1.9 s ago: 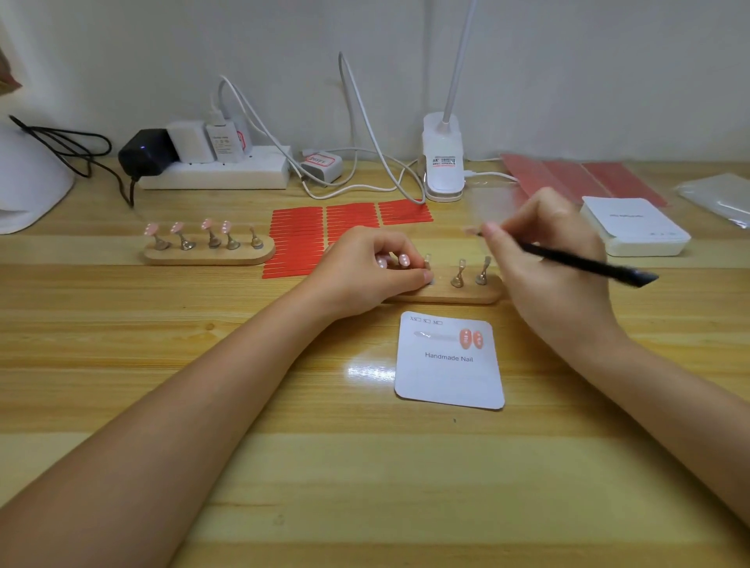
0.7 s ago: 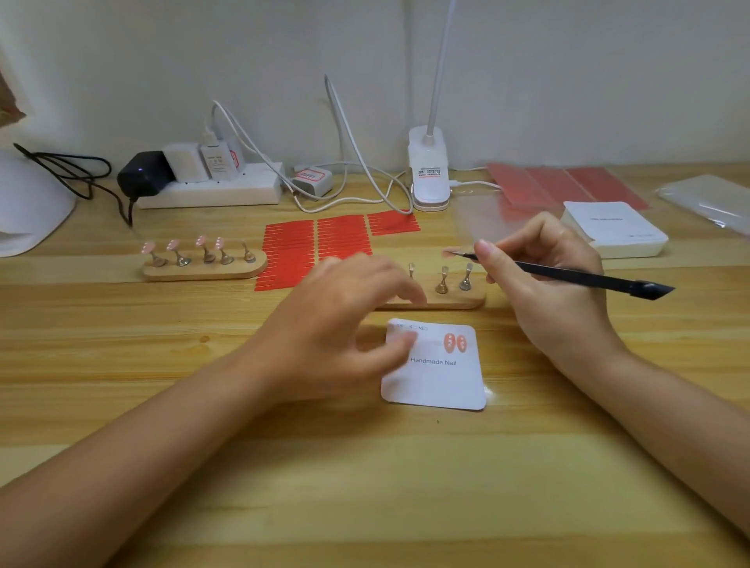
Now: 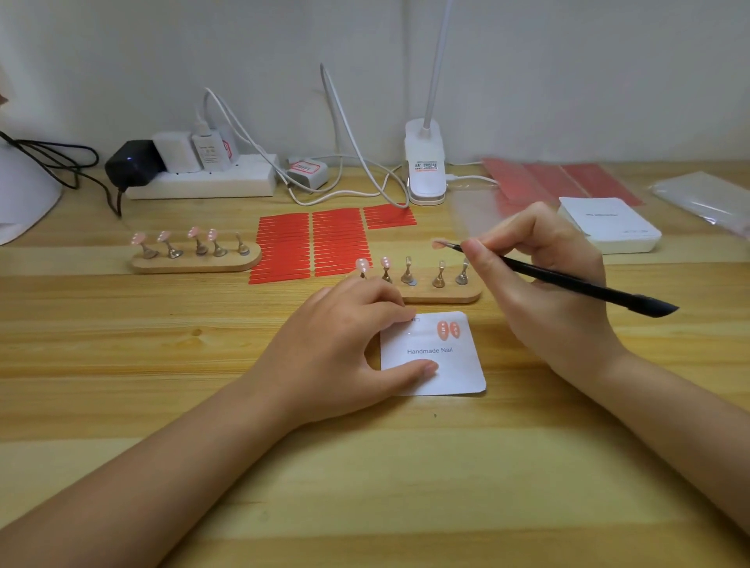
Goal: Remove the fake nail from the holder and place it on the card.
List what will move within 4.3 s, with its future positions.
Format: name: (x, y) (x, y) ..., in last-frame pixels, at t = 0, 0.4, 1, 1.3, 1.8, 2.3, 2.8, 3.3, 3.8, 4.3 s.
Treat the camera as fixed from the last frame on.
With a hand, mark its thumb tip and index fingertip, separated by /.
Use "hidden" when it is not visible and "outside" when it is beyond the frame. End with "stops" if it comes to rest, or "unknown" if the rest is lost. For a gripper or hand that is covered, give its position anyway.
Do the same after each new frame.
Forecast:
black tweezers: (565, 281) (611, 304) (535, 379) (530, 395) (584, 297) (563, 290) (551, 300) (532, 301) (527, 298) (524, 299)
white Handmade Nail card: (431, 353) (431, 353) (430, 352) (430, 353) (431, 353) (429, 365) (415, 364) stops
pink dotted fake nail: (439, 244) (463, 258) (429, 327) (428, 334) (428, 334) (435, 344) (429, 356) stops
left hand: (438, 362)/(420, 317) (437, 363)/(419, 318) (438, 363)/(420, 320) (440, 360)/(421, 318) (436, 365)/(418, 316) (427, 368)/(442, 318) (400, 343)/(435, 274) (442, 395)/(452, 279) stops
right hand: (469, 237)/(481, 246) (495, 256)/(510, 264) (450, 321)/(469, 337) (446, 328)/(468, 344) (504, 280)/(500, 296) (479, 305)/(490, 300) (472, 319)/(500, 321) (455, 317)/(488, 321) (458, 321)/(484, 322) (460, 321)/(479, 320)

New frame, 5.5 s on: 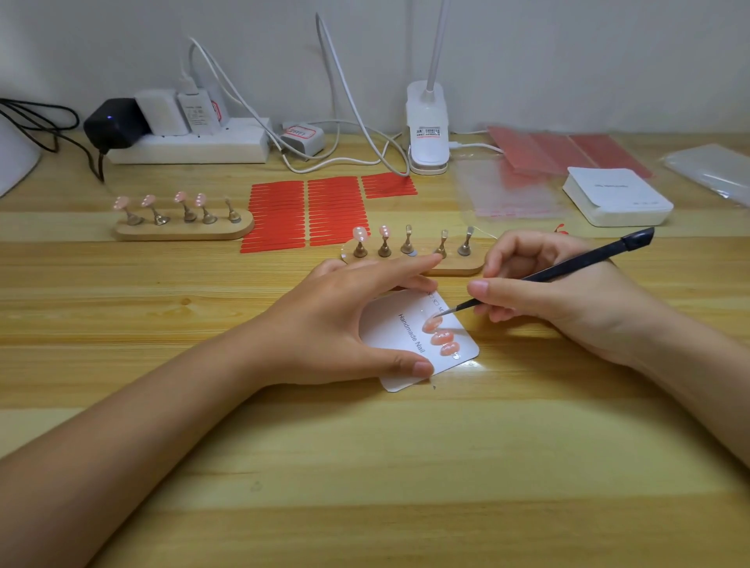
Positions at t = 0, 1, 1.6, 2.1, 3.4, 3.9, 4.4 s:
black tweezers: (547, 274) (584, 273) (589, 286) (561, 295) (562, 257) (560, 262) (563, 265)
white Handmade Nail card: (415, 336) (414, 336) (423, 336) (434, 331) (439, 354) stops
pink dotted fake nail: (432, 324) (433, 324) (427, 311) (430, 308) (448, 328) (454, 328) (456, 330)
left hand: (438, 366)/(459, 251) (439, 367)/(457, 256) (432, 359)/(424, 286) (453, 358)/(422, 298) (452, 388)/(458, 290) (444, 392)/(456, 287) (447, 392)/(457, 293)
right hand: (475, 294)/(487, 279) (496, 276)/(507, 281) (475, 282)/(487, 282) (449, 303)/(474, 303) (494, 301)/(504, 295) (490, 302)/(507, 299) (475, 312)/(514, 301)

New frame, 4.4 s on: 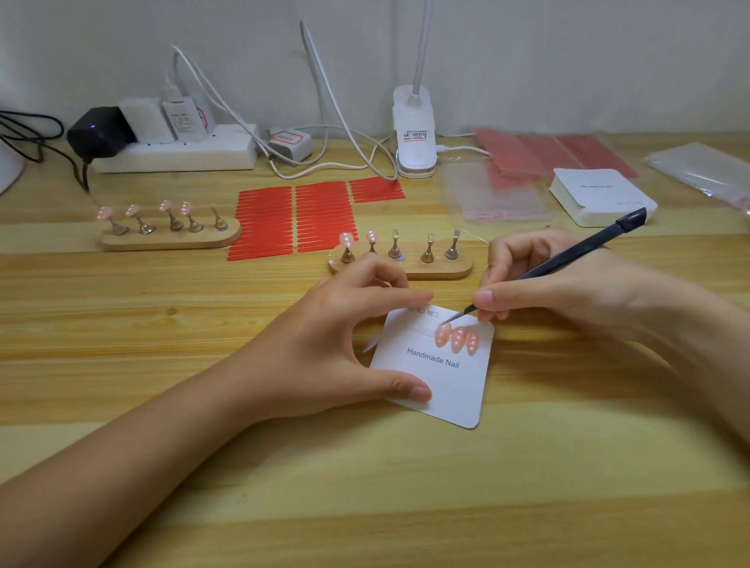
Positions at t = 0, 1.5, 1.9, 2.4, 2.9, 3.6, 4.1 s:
black tweezers: (546, 268) (548, 269) (554, 270) (578, 265) (565, 281) (581, 271) (540, 283)
white Handmade Nail card: (431, 362) (433, 368) (432, 368) (417, 333) (425, 316) (419, 350) (426, 345)
pink dotted fake nail: (443, 335) (447, 342) (447, 343) (426, 308) (431, 290) (417, 325) (421, 320)
left hand: (434, 398)/(443, 298) (425, 394)/(447, 287) (423, 397)/(447, 285) (420, 364)/(436, 259) (415, 310)/(428, 268) (423, 328)/(418, 271) (418, 361)/(418, 301)
right hand: (461, 317)/(498, 305) (475, 311)/(502, 305) (478, 313)/(504, 307) (483, 246)/(477, 263) (462, 276)/(489, 260) (498, 263)/(483, 273) (482, 305)/(466, 297)

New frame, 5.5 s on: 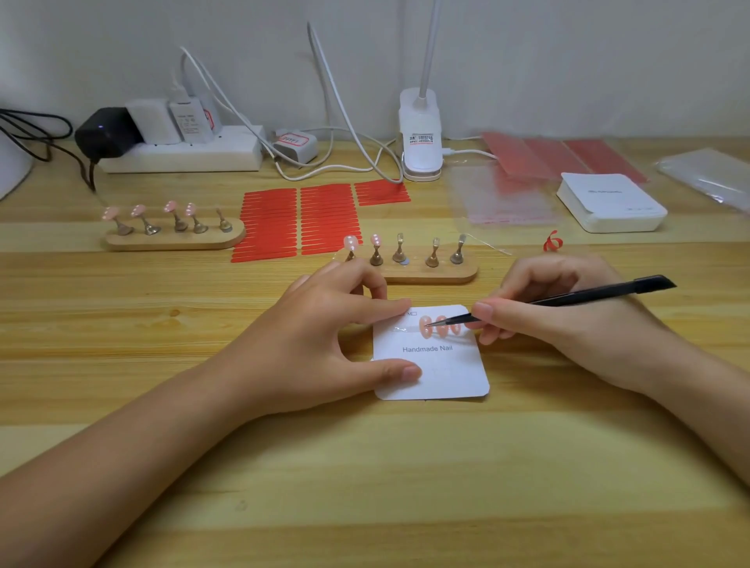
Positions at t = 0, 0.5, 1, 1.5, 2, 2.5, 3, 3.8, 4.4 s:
black tweezers: (553, 302) (557, 296) (586, 253) (597, 268) (553, 287) (493, 161) (441, 171) (437, 151) (463, 165)
pink dotted fake nail: (425, 327) (425, 327) (440, 324) (435, 327) stops
left hand: (422, 369)/(422, 304) (421, 367)/(421, 302) (426, 332)/(416, 292) (389, 265)/(374, 238) (387, 260)/(383, 248) (384, 260)/(383, 251) stops
right hand: (474, 314)/(485, 323) (481, 307)/(493, 323) (554, 217)/(505, 246) (519, 240)/(489, 249) (473, 276)/(455, 279) (434, 188)/(440, 194) (403, 206)/(415, 203) (400, 194)/(409, 170) (411, 214)/(424, 190)

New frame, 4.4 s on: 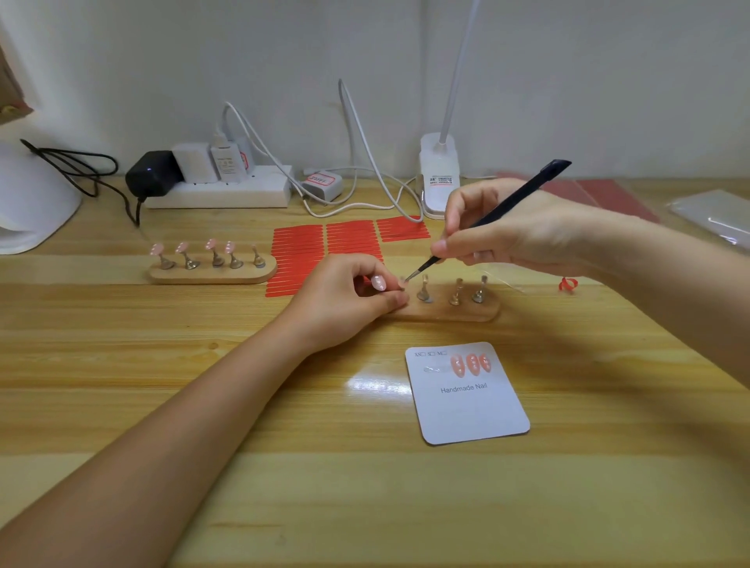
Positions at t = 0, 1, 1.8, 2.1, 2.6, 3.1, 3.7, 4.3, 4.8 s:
black tweezers: (489, 219) (589, 293) (573, 323) (564, 324) (561, 322) (568, 331) (565, 341) (563, 348) (574, 377)
pink dotted fake nail: (457, 365) (457, 365) (465, 367) (469, 375) (470, 377) (467, 375) (459, 365) stops
pink dotted fake nail: (401, 285) (461, 315) (455, 364) (456, 374) (455, 374) (453, 374) (444, 365) stops
left hand: (409, 296)/(405, 293) (398, 276)/(395, 235) (451, 405)/(454, 352) (442, 399)/(461, 356) (444, 400)/(466, 356) (443, 403)/(459, 355) (447, 395)/(442, 347) stops
right hand: (440, 262)/(452, 240) (534, 301)/(567, 289) (521, 348)/(547, 332) (516, 356)/(536, 333) (508, 354)/(531, 335) (500, 356)/(521, 349) (490, 356)/(514, 352) (489, 361)/(506, 358) (481, 379)/(511, 380)

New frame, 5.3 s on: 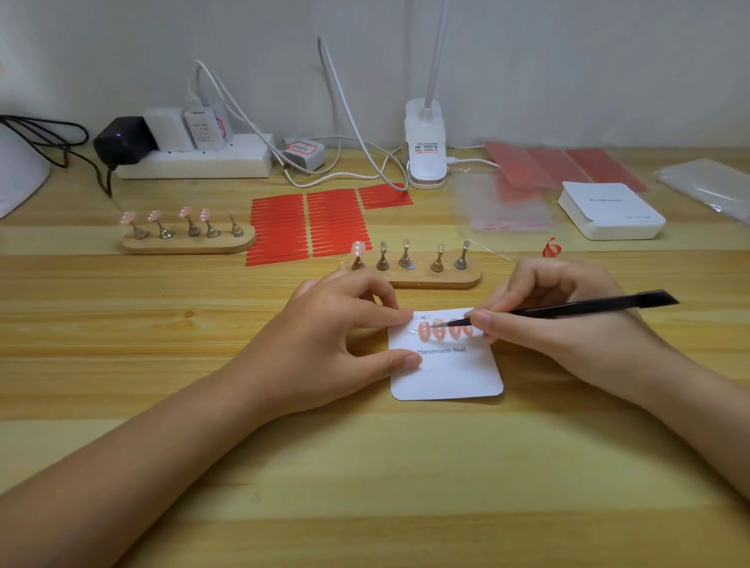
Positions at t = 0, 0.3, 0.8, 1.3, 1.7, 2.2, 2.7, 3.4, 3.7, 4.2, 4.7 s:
black tweezers: (557, 310) (549, 317) (606, 278) (562, 286) (548, 288) (541, 287) (540, 295) (544, 282) (544, 285) (532, 292) (535, 297)
white Handmade Nail card: (443, 353) (444, 353) (443, 352) (436, 375) (436, 377) (436, 376) (436, 376) (413, 375) stops
pink dotted fake nail: (438, 329) (438, 329) (438, 329) (450, 351) (450, 353) (450, 353) (451, 354) (433, 364) stops
pink dotted fake nail: (424, 330) (424, 330) (424, 330) (435, 345) (436, 346) (435, 346) (427, 350) (441, 336) (433, 339) (422, 349) (421, 352)
left hand: (427, 361)/(425, 315) (425, 355)/(425, 314) (424, 354)/(424, 314) (415, 351)/(435, 303) (412, 352)/(432, 303) (412, 353)/(433, 302) (410, 353)/(429, 321) (400, 329)/(428, 318) (428, 404)/(449, 309) stops
right hand: (478, 324)/(504, 329) (473, 336)/(492, 334) (597, 207)/(471, 260) (500, 298)/(530, 304) (494, 313)/(509, 297) (485, 309)/(501, 292) (481, 316)/(495, 302) (491, 306)/(510, 283) (490, 302)/(499, 281) (472, 308)/(483, 289) (472, 311)/(484, 298)

